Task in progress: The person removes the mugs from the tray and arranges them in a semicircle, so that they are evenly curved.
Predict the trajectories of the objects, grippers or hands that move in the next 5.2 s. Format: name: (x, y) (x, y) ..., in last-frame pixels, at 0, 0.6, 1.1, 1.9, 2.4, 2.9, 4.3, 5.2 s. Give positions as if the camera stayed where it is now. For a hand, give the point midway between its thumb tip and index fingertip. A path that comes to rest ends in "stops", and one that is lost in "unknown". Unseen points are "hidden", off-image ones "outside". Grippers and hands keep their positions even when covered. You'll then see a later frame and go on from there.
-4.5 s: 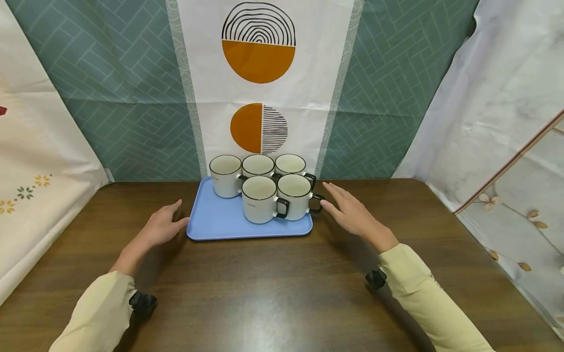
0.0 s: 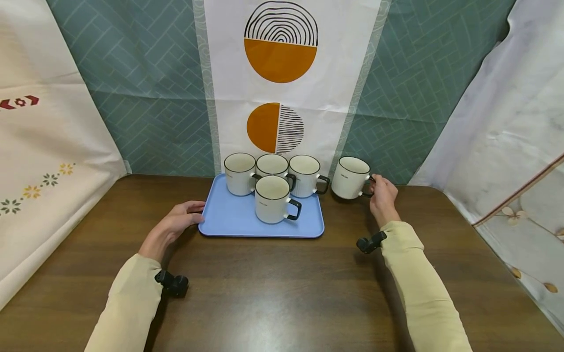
white mug with black handle: (272, 199) (272, 199) (272, 199) (272, 199) (272, 200) (272, 200) (344, 160) (391, 161)
right hand: (371, 178) (367, 178) (367, 163) (305, 198) (285, 205) (289, 206) (371, 162) (413, 165)

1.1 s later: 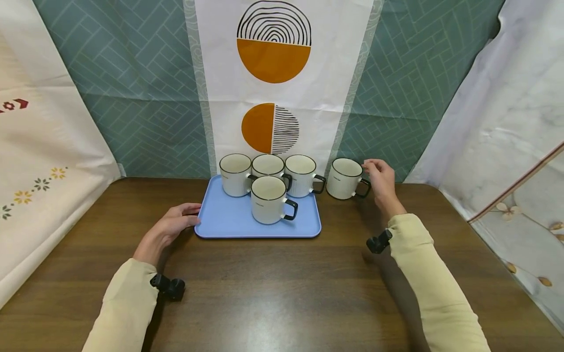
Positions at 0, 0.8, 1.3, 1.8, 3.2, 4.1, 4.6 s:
white mug with black handle: (269, 199) (269, 199) (268, 201) (268, 201) (339, 159) (387, 160) (389, 174)
right hand: (363, 162) (301, 198) (281, 205) (285, 206) (366, 161) (408, 163) (409, 179)

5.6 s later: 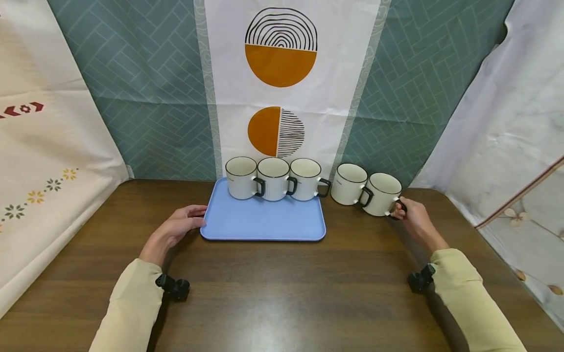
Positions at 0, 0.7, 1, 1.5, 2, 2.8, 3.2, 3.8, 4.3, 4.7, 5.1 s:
white mug with black handle: (305, 179) (305, 179) (305, 179) (305, 179) (305, 179) (305, 179) (305, 180) (315, 174) (348, 164) (392, 158) (421, 169)
right hand: (398, 202) (395, 202) (402, 183) (358, 171) (328, 180) (315, 183) (317, 183) (332, 173) (373, 160) (418, 155) (447, 168)

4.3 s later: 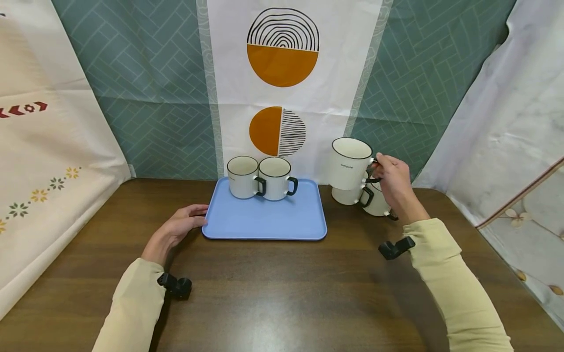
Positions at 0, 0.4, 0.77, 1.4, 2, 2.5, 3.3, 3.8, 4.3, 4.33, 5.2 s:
white mug with black handle: (349, 164) (393, 158) (421, 169) (420, 192) (419, 211) (417, 213) (409, 215) stops
right hand: (374, 160) (419, 155) (448, 169) unknown

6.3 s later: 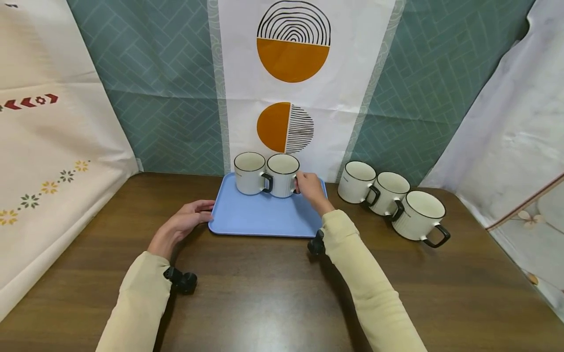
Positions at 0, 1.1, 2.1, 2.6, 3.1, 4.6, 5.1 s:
white mug with black handle: (283, 176) (304, 197) (371, 224) (392, 238) (400, 244) (422, 245) (422, 245)
right hand: (295, 179) (326, 193) (402, 224) (426, 237) (433, 255) (460, 239) (433, 203)

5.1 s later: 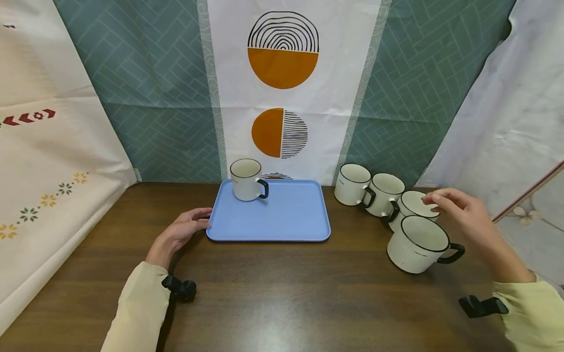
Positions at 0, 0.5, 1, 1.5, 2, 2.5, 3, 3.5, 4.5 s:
white mug with black handle: (246, 180) (246, 180) (246, 180) (246, 180) (246, 180) (250, 183) (260, 192) (286, 191) (342, 232)
right hand: (425, 201) (351, 185) (290, 182) (265, 178) (259, 181) (259, 189) (273, 190) (303, 194) (369, 237)

